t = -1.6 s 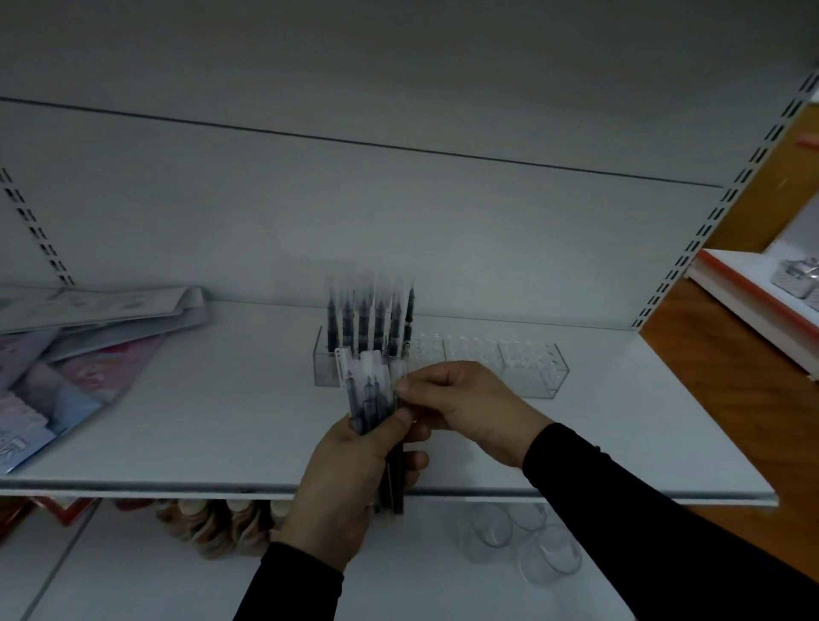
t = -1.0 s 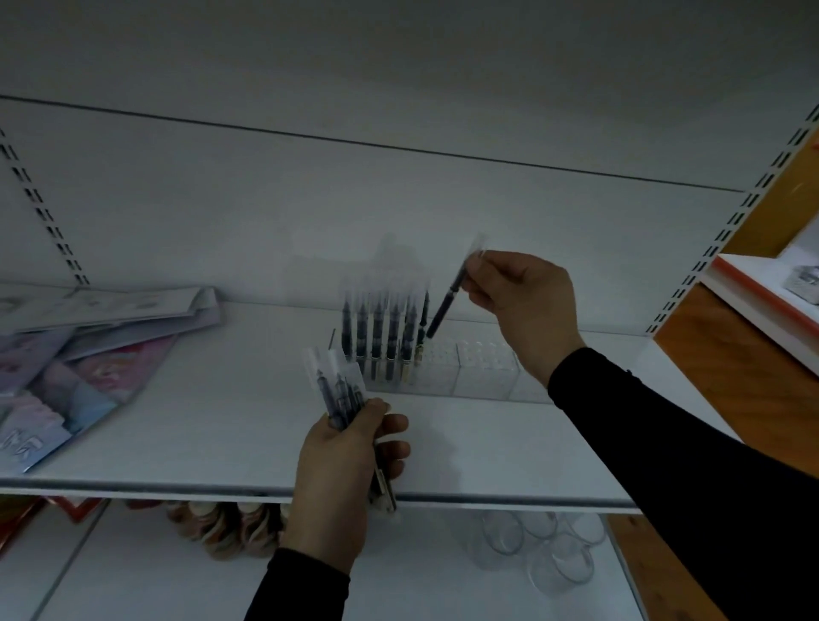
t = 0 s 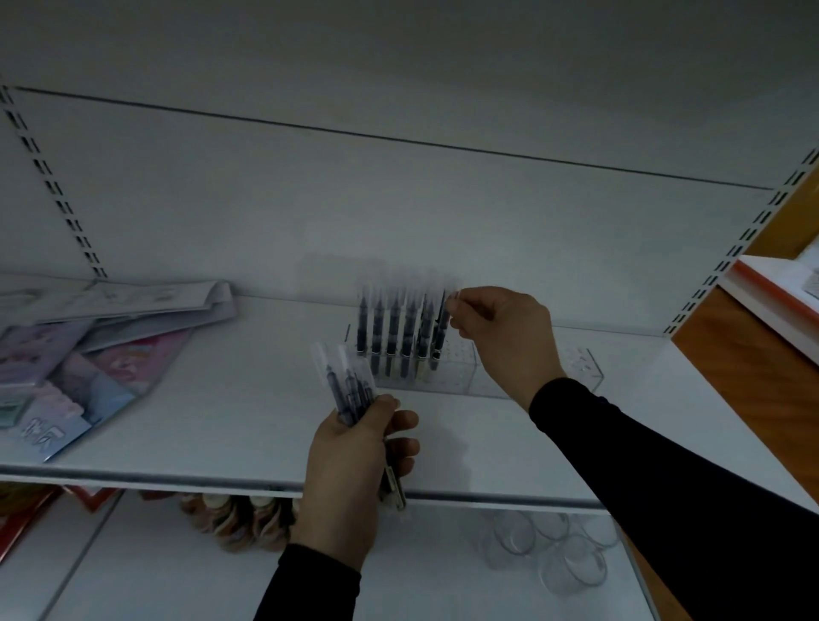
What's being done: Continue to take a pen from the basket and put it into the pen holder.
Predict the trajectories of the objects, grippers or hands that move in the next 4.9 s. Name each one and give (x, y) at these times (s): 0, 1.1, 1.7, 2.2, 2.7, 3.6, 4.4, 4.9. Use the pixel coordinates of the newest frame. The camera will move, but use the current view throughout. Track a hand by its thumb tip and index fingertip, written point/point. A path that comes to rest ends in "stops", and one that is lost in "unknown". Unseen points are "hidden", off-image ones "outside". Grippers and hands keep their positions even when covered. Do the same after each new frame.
small bunch of clear-capped pens: (361, 411) (397, 413) (359, 413) (353, 413) (362, 415) (425, 421) (369, 406) (369, 404)
black pen with clear cap: hidden (436, 416) (463, 299) (448, 316) (439, 337) stops
black pen with cream end: hidden hidden hidden hidden hidden (451, 426) (476, 286) (461, 311)
left hand: (390, 395)/(400, 398) (428, 407)/(440, 410) (389, 400)/(401, 402) (388, 399)/(395, 402) (397, 404)/(400, 410) (452, 422)/(469, 424) (404, 404)/(399, 406) (402, 412)/(390, 421)
right hand: (454, 300)/(452, 298) (446, 363)/(441, 371) (483, 264)/(480, 263) (461, 285)/(460, 283) (450, 311)/(447, 311) (449, 384)/(445, 391) (486, 267)/(486, 263) (468, 289)/(468, 288)

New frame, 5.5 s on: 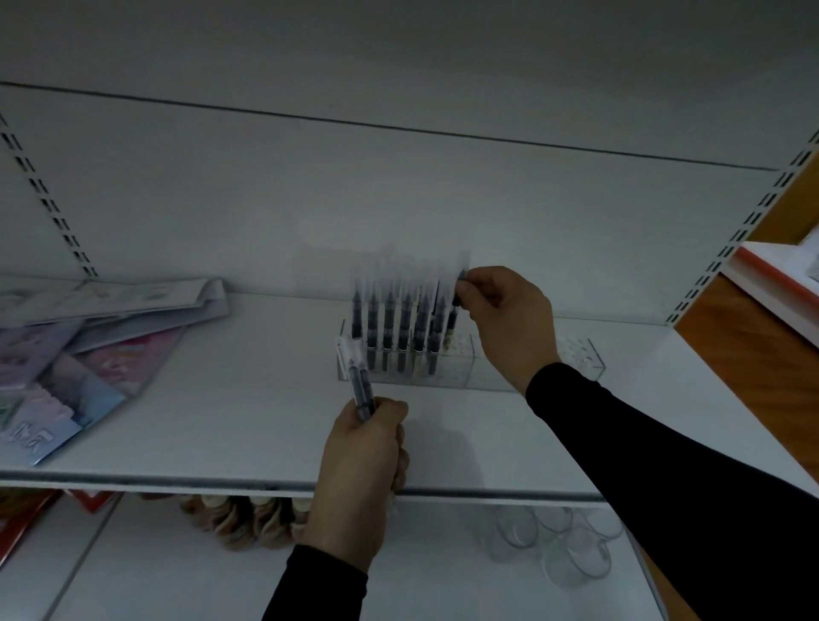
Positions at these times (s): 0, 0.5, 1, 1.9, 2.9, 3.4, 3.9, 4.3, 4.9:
small bunch of clear-capped pens: (363, 401) (367, 399) (415, 406) (376, 396) (368, 396) (371, 395) (437, 411) hidden hidden
black pen with clear cap: hidden hidden (429, 407) (491, 284) (454, 311) (453, 322) stops
black pen with clear cap: hidden hidden hidden hidden hidden hidden (443, 414) (480, 346) (479, 290)
left hand: (400, 407)/(386, 417) (401, 401)/(391, 409) (436, 399)/(459, 403) (402, 399)/(418, 401) (394, 398)/(411, 399) (399, 398)/(414, 399) (462, 406)/(482, 419) (423, 395)/(437, 400) (409, 406)/(418, 399)
right hand: (465, 281)/(464, 279) (458, 296)/(458, 293) (437, 371)/(430, 388) (517, 254)/(508, 255) (471, 282)/(462, 284) (469, 296)/(460, 299) (446, 371)/(434, 395) (508, 302)/(496, 311) (501, 255)/(491, 259)

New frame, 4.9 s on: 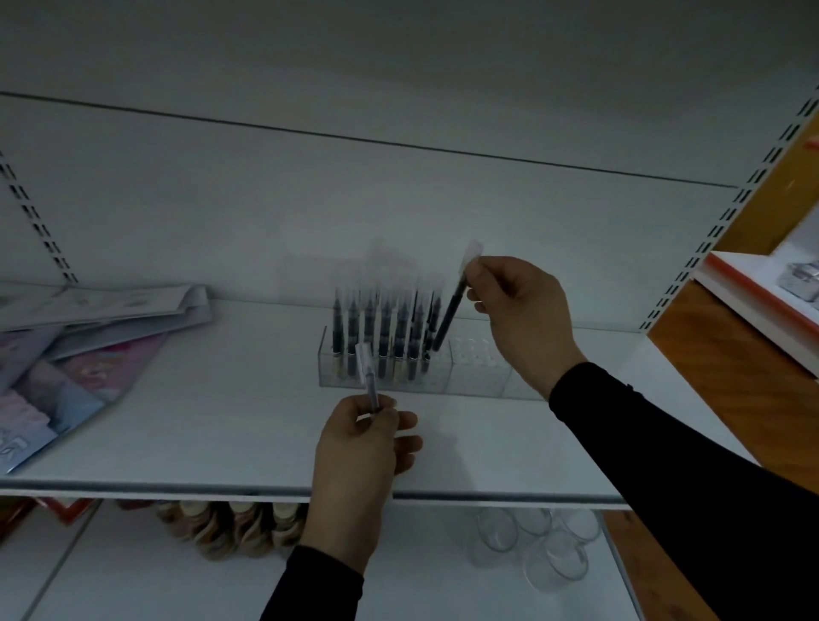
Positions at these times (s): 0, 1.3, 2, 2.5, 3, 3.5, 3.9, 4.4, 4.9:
black pen with clear cap: (456, 298) (429, 341) stops
black pen with cream end: (371, 393) (369, 392) (409, 395) (474, 370) (488, 288) (465, 291) (451, 317) (448, 324) (452, 325)
left hand: (387, 411)/(396, 404) (385, 407)/(394, 399) (419, 409)/(437, 405) (436, 426)/(413, 398) (408, 449)/(366, 434) (407, 446)/(364, 428) (407, 446)/(364, 428) (407, 449)/(366, 429) (406, 456)/(370, 413)
right hand: (476, 265)/(466, 268) (442, 309)/(435, 313) (415, 367)/(407, 391) (488, 324)/(478, 331) (507, 263)/(496, 265) (479, 265)/(469, 274) (463, 294)/(455, 306) (460, 301)/(453, 309) (497, 411)/(489, 372)

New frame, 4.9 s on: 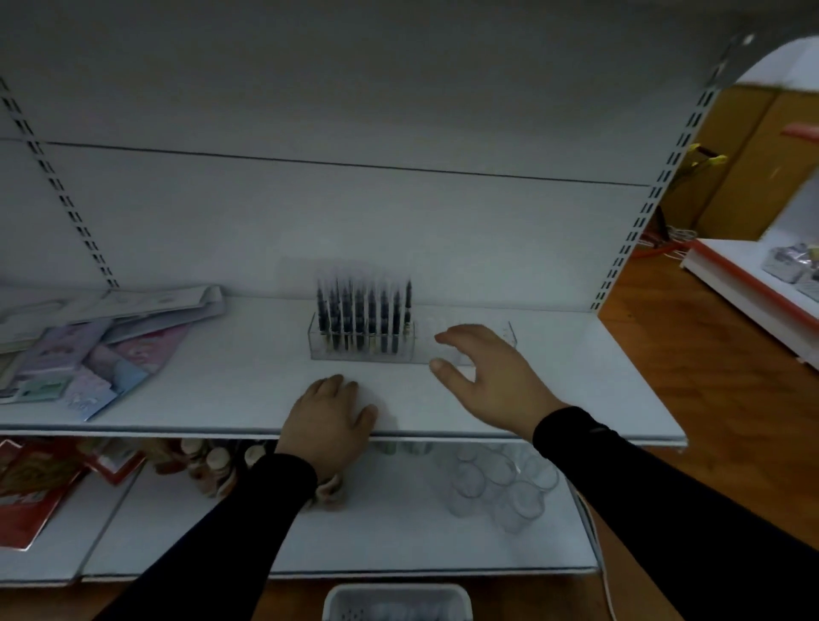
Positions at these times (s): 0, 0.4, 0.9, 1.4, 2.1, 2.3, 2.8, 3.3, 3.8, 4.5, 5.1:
large bunch of black pens: hidden outside outside outside outside outside outside outside (411, 547) (346, 385) (326, 346)
black pen with clear cap: hidden hidden hidden hidden hidden hidden hidden hidden hidden (473, 330) (432, 281)
left hand: (372, 403)/(350, 379) (380, 516)/(359, 504) outside/(371, 617) outside outside outside outside outside (427, 607)/(429, 568) (370, 407)/(369, 406) (352, 359)/(350, 355)
right hand: (432, 363)/(434, 339) (455, 539)/(452, 493) outside/(438, 612) outside outside outside outside (421, 606)/(411, 619) (445, 545)/(434, 537) (475, 326)/(473, 320) (436, 281)/(438, 276)

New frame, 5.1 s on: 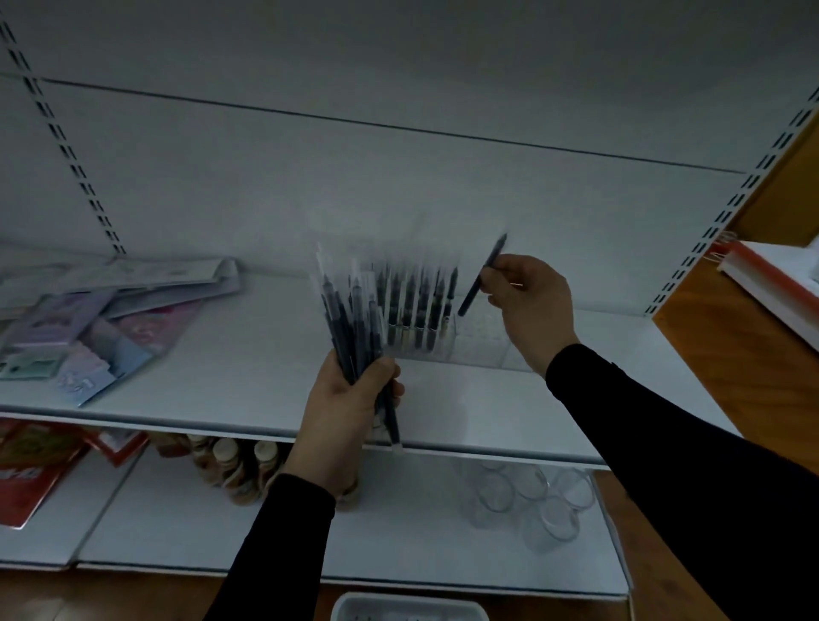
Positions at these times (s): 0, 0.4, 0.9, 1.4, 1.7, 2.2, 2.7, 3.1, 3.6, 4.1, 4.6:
large bunch of black pens: (358, 339) (352, 334) (354, 336) (351, 335) (351, 336) (372, 348) (391, 355) (360, 346) (353, 342) (355, 342) (378, 346)
black pen with clear cap: (485, 270) (468, 271) (462, 275) (452, 297) (449, 305) (448, 299) (448, 299) (448, 299) hidden hidden hidden
black pen with clear cap: hidden hidden hidden hidden hidden hidden (420, 380) (476, 293) (467, 282) (451, 309) (450, 314)
left hand: (388, 357)/(385, 352) (380, 352)/(377, 347) (378, 352)/(376, 343) (377, 353)/(375, 347) (378, 352)/(376, 346) (398, 365)/(400, 360) (418, 372)/(424, 361) (391, 361)/(391, 361) (383, 357)/(381, 357) (384, 359)/(383, 358) (406, 362)/(401, 367)
right hand: (488, 270)/(490, 265) (469, 272)/(472, 266) (465, 276)/(468, 271) (459, 295)/(459, 293) (456, 304)/(456, 301) (441, 321)/(438, 330) (420, 346)/(416, 359) (497, 262)/(494, 267) (478, 258)/(477, 257) (462, 285)/(464, 284) (468, 304)/(467, 313)

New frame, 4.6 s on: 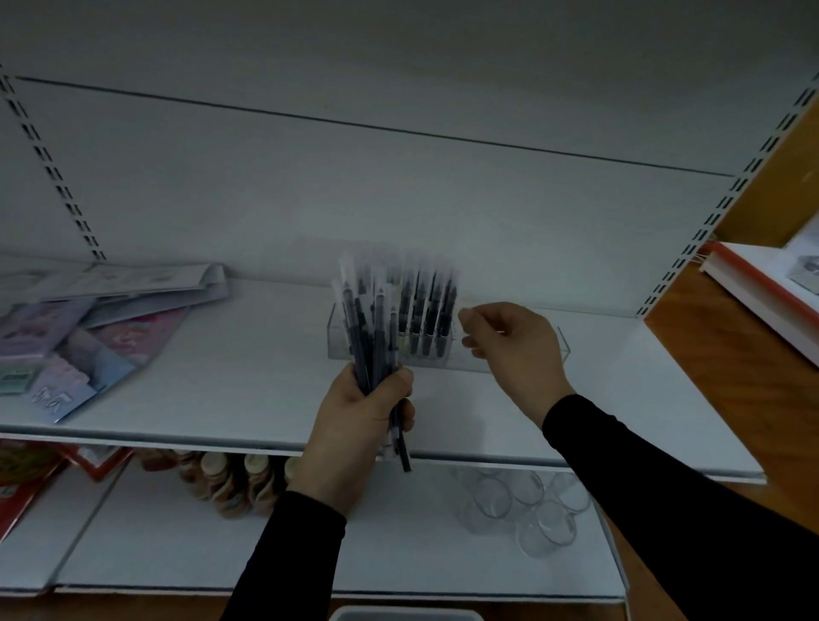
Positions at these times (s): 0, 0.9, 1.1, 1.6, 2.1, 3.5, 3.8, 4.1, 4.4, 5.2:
large bunch of black pens: (375, 353) (425, 361) (403, 355) (381, 348) (372, 348) (378, 349) (405, 356) (437, 367) (438, 367) (388, 349)
black pen with clear cap: hidden (521, 312) (519, 290) (482, 271) (464, 292) (461, 301) stops
black pen with clear cap: hidden hidden hidden hidden hidden hidden hidden (452, 411) (471, 364) (483, 277)
left hand: (404, 369)/(400, 375) (454, 378)/(453, 391) (433, 368)/(432, 380) (411, 358)/(410, 371) (401, 358)/(401, 367) (407, 360)/(406, 371) (434, 366)/(440, 371) (463, 380)/(474, 379) (465, 383)/(471, 386) (416, 362)/(408, 379)
right hand: (466, 309)/(465, 318) (553, 279)/(547, 285) (542, 264)/(537, 266) (496, 245)/(494, 243) (469, 267)/(466, 267) (471, 277)/(469, 282) (484, 301)/(479, 315) (460, 351)/(451, 359) (489, 314)/(483, 319) (509, 245)/(503, 248)

